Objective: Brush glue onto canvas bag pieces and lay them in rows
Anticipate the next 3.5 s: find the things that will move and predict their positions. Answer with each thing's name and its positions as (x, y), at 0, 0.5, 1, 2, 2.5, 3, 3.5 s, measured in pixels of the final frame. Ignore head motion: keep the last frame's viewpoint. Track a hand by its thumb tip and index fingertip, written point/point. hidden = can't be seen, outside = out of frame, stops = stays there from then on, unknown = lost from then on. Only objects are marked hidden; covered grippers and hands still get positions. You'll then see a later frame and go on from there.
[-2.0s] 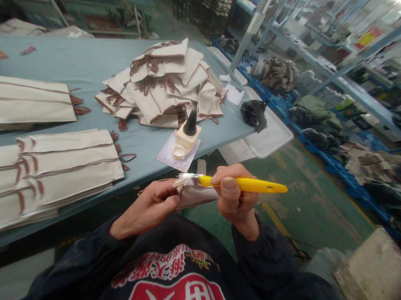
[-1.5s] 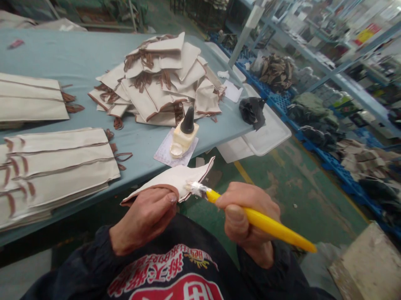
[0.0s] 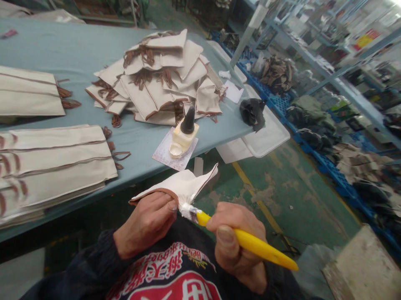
yellow-handled glue brush: (235, 236) (225, 200) (223, 209) (242, 200) (282, 204) (249, 195) (210, 185)
cream canvas bag piece with brown trim: (178, 186) (174, 187) (178, 192) (188, 218) (214, 218) (226, 248) (154, 215)
left hand: (173, 205)/(176, 218) (169, 206)/(173, 220) (166, 215)/(172, 230) (93, 198)/(158, 201) (168, 229)/(174, 231) (144, 237)/(157, 233) (106, 239)/(120, 230)
right hand: (218, 227)/(206, 234) (224, 190)/(212, 204) (233, 193)/(220, 209) (247, 203)/(228, 197) (297, 202)/(268, 193) unknown

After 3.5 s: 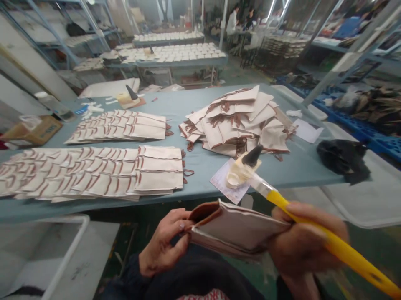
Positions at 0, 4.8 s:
left hand: (188, 230)/(198, 229) (168, 67)/(174, 69)

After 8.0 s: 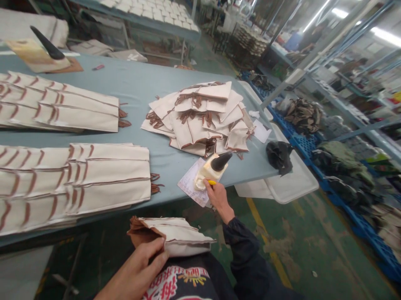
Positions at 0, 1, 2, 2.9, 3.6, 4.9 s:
yellow-handled glue brush: (211, 182) (217, 191) (227, 197) (255, 265) (231, 249) (240, 246)
cream canvas bag piece with brown loops: (174, 236) (181, 235) (180, 237) (198, 257) (190, 247) (184, 211)
left hand: (173, 250)/(179, 254) (180, 244)/(188, 242) (169, 238)/(177, 231) (183, 249)/(185, 246) (182, 250)/(183, 251) (172, 236)/(180, 249)
right hand: (205, 181)/(203, 183) (215, 190)/(210, 189) (235, 190)/(229, 193) (256, 260)/(237, 254) (243, 255)/(226, 247) (248, 224)/(234, 240)

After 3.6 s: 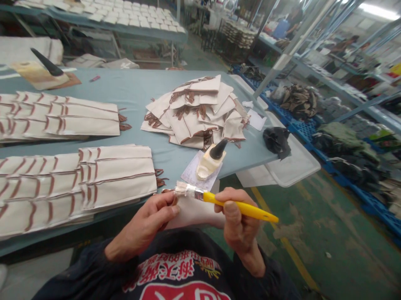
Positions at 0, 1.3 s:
yellow-handled glue brush: (224, 202) (233, 203)
cream canvas bag piece with brown loops: (193, 210) (187, 190)
right hand: (233, 203)/(221, 202) (238, 184)/(229, 201)

